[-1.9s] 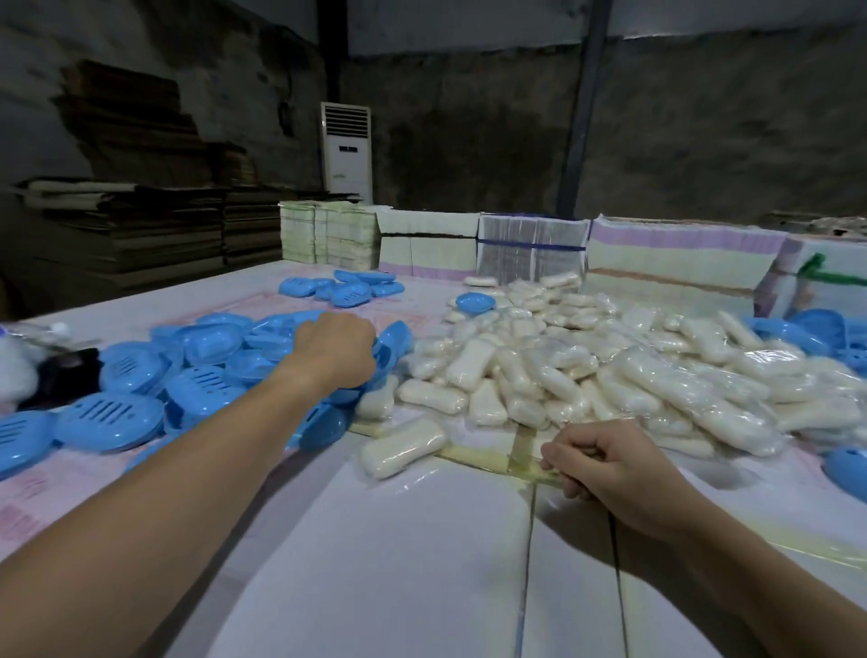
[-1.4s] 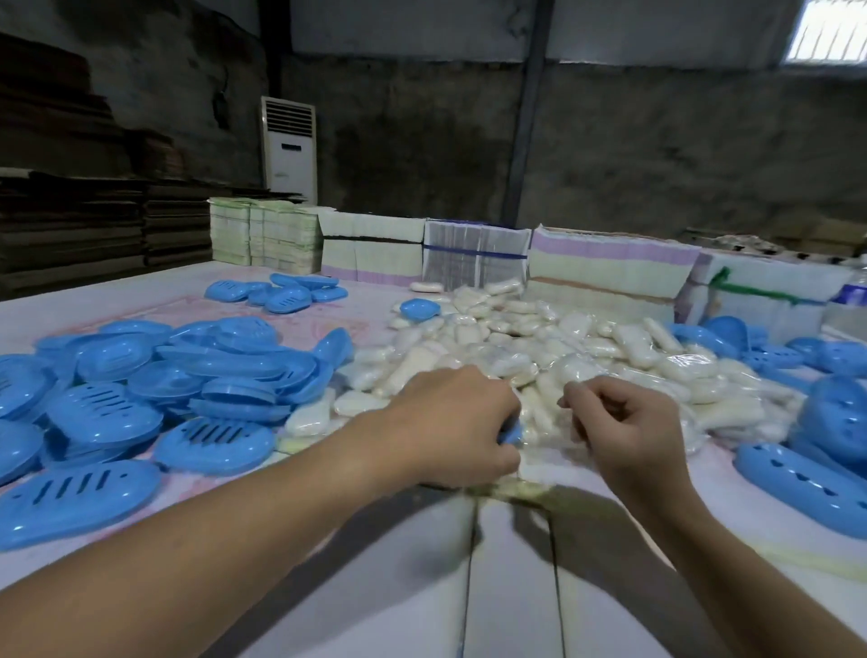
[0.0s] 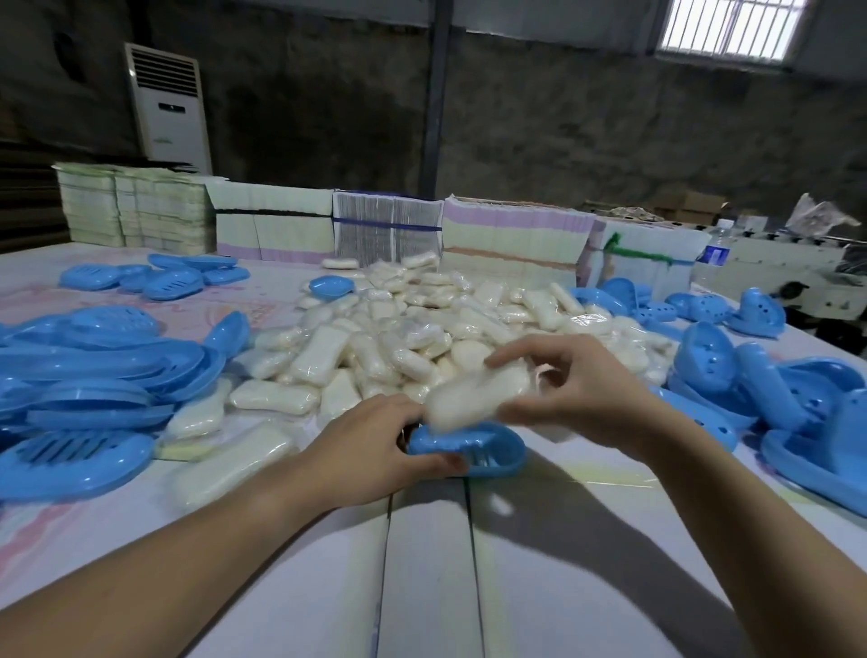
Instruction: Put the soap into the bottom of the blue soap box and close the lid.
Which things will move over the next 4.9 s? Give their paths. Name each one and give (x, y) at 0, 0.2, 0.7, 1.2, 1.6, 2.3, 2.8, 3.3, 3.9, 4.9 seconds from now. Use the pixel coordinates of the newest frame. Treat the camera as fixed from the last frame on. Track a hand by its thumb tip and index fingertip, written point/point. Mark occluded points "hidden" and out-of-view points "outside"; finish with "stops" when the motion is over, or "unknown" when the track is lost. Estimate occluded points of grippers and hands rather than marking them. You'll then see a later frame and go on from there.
blue slotted soap box bottom: (467, 450) (461, 460) (463, 460) (466, 460) (468, 461) (470, 461) (468, 469) (461, 469) (466, 443) (450, 411)
wrapped white soap bar: (477, 396) (468, 435) (463, 444) (465, 444) (466, 445) (470, 447) (460, 451) (432, 454) hidden hidden
blue perforated soap box lid: (694, 418) (694, 418) (694, 418) (694, 418) (648, 401) (604, 373) (517, 418) (485, 450) (483, 432) (470, 405)
left hand: (467, 459)/(431, 445) (466, 462)/(427, 446) (460, 471)/(440, 439) (462, 479)/(448, 433) (462, 482)/(455, 436) (464, 489)/(458, 438) (455, 487)/(463, 436) (456, 487)/(466, 438) (454, 444)/(453, 408) (456, 391)/(459, 370)
right hand: (496, 417)/(485, 370) (488, 456)/(474, 416) (510, 450)/(495, 405) (538, 409)/(535, 406) (644, 415)/(645, 392) (578, 394)/(592, 343) (511, 454)/(495, 380) (489, 475)/(468, 410) (479, 476)/(458, 391) (462, 451)/(459, 358)

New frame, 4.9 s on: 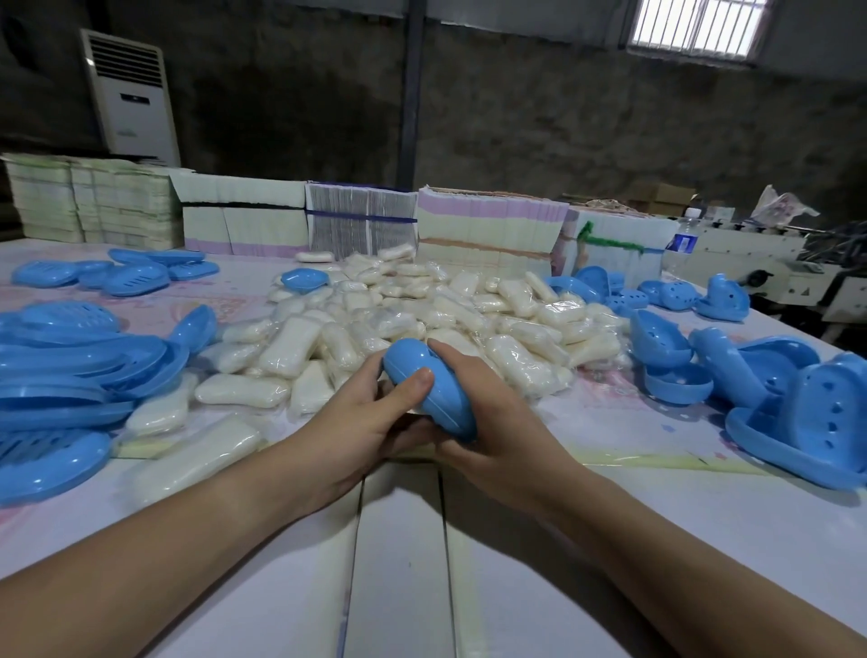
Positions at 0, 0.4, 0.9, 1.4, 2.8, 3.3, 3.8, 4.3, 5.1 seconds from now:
blue slotted soap box bottom: (421, 396) (439, 393) (614, 360) hidden outside hidden hidden hidden hidden
blue perforated soap box lid: (433, 384) (447, 378) (632, 346) hidden outside hidden hidden hidden hidden
blue slotted soap box bottom: hidden hidden hidden hidden hidden hidden (208, 331) (328, 309) (432, 445)
left hand: (425, 375)/(430, 356) (432, 385)/(428, 351) (413, 388)/(436, 382) unknown
right hand: (435, 437)/(429, 343) (433, 407)/(432, 337) (613, 350)/(607, 308) unknown

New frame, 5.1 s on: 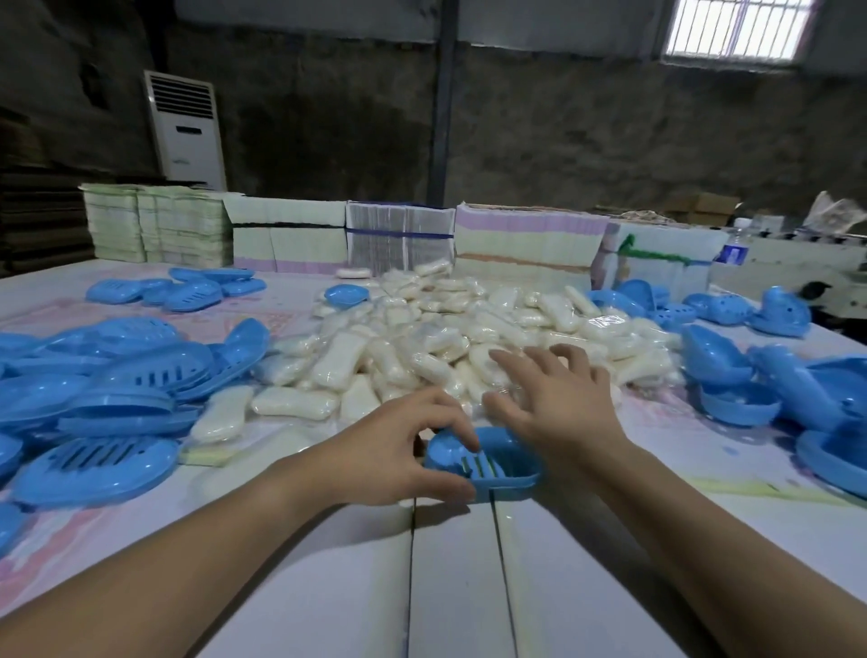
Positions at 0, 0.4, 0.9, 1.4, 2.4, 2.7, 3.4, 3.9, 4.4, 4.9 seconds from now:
wrapped white soap bar: (490, 364) (496, 367) (495, 386) (481, 441) (480, 444) (481, 442) (486, 441) (488, 440) (486, 442) hidden
blue perforated soap box lid: (738, 403) (738, 403) (738, 403) (738, 403) (738, 403) (738, 403) (707, 388) (684, 378) (552, 403) (489, 423)
left hand: (474, 489)/(479, 452) (475, 481)/(478, 418) (473, 480)/(461, 364) (472, 485)/(472, 392) (470, 479)/(470, 424) (468, 477)/(472, 425) (465, 478)/(477, 433) (465, 478)/(478, 433) (478, 486)/(477, 382) (493, 471)/(489, 371)
right hand: (489, 389)/(493, 343) (498, 379)/(500, 359) (489, 402)/(488, 352) (493, 455)/(466, 422) (518, 450)/(511, 422) (516, 427)/(513, 411) (694, 388)/(697, 352) (688, 391)/(668, 364) (564, 371)/(554, 344) (508, 382)/(497, 379)

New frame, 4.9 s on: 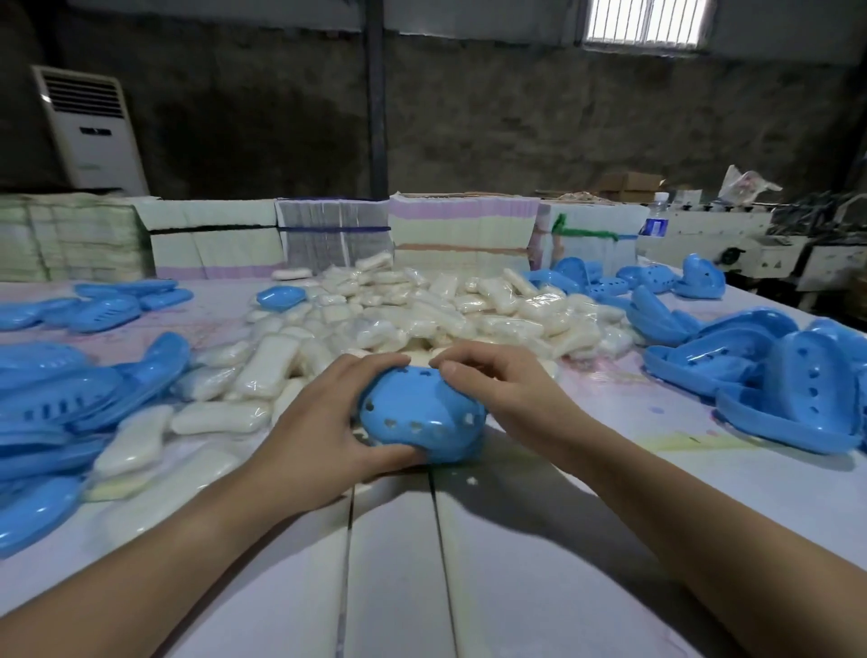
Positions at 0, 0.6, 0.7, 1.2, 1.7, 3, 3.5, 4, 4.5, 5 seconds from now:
blue slotted soap box bottom: (423, 448) (424, 451) (424, 451) (427, 453) (420, 453) (409, 423) (406, 421) (409, 426) (408, 433) (412, 436)
blue perforated soap box lid: (421, 412) (421, 427) (421, 428) (423, 429) (415, 434) (401, 406) (392, 408) (394, 412) (394, 417) (401, 424)
left hand: (427, 461)/(417, 359) (409, 474)/(412, 395) (408, 471)/(412, 390) (418, 466)/(418, 406) (417, 461)/(439, 397) (404, 448)/(414, 381) (414, 423)/(424, 354) (416, 420)/(422, 354) (418, 423)/(424, 354) (429, 431)/(435, 360)
right hand: (438, 369)/(429, 367) (439, 448)/(420, 387) (438, 448)/(420, 385) (462, 454)/(430, 388) (466, 459)/(433, 399) (440, 434)/(424, 368) (430, 425)/(420, 372) (416, 422)/(404, 382) (407, 425)/(398, 394) (413, 430)/(394, 384)

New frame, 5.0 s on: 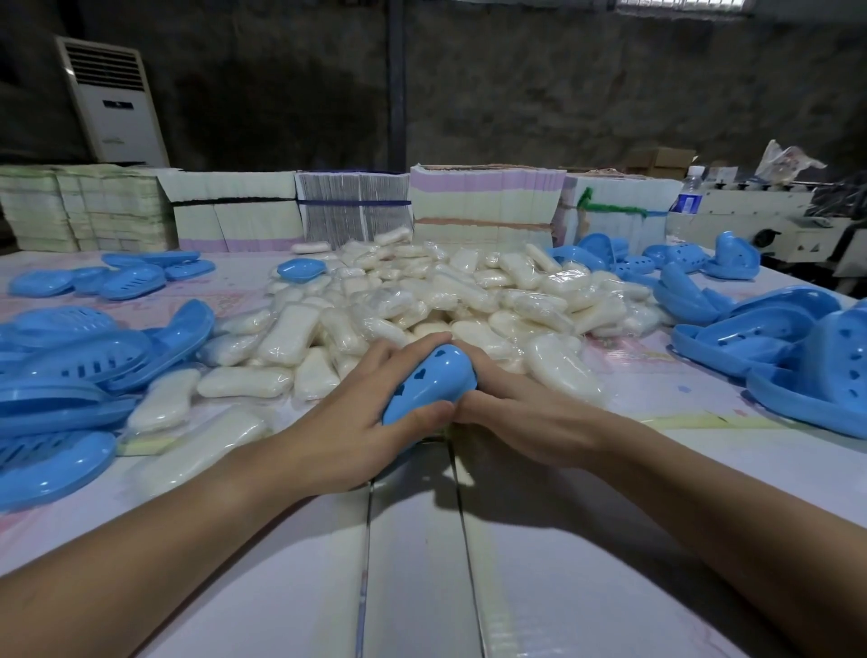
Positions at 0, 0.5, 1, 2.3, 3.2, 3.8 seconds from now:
blue slotted soap box bottom: (435, 403) (431, 390) (432, 394) (434, 390) (436, 376) (438, 380)
blue perforated soap box lid: (427, 387) (419, 377) (421, 381) (421, 376) (419, 366) (431, 366)
left hand: (453, 398)/(459, 328) (442, 377)/(443, 311) (440, 370)/(445, 310) (438, 359)/(442, 305) (470, 405)/(436, 283) (426, 424)/(458, 315)
right hand: (435, 398)/(417, 352) (451, 375)/(433, 383) (447, 368)/(433, 386) (447, 357)/(424, 373) (443, 337)/(418, 347) (447, 371)/(435, 323)

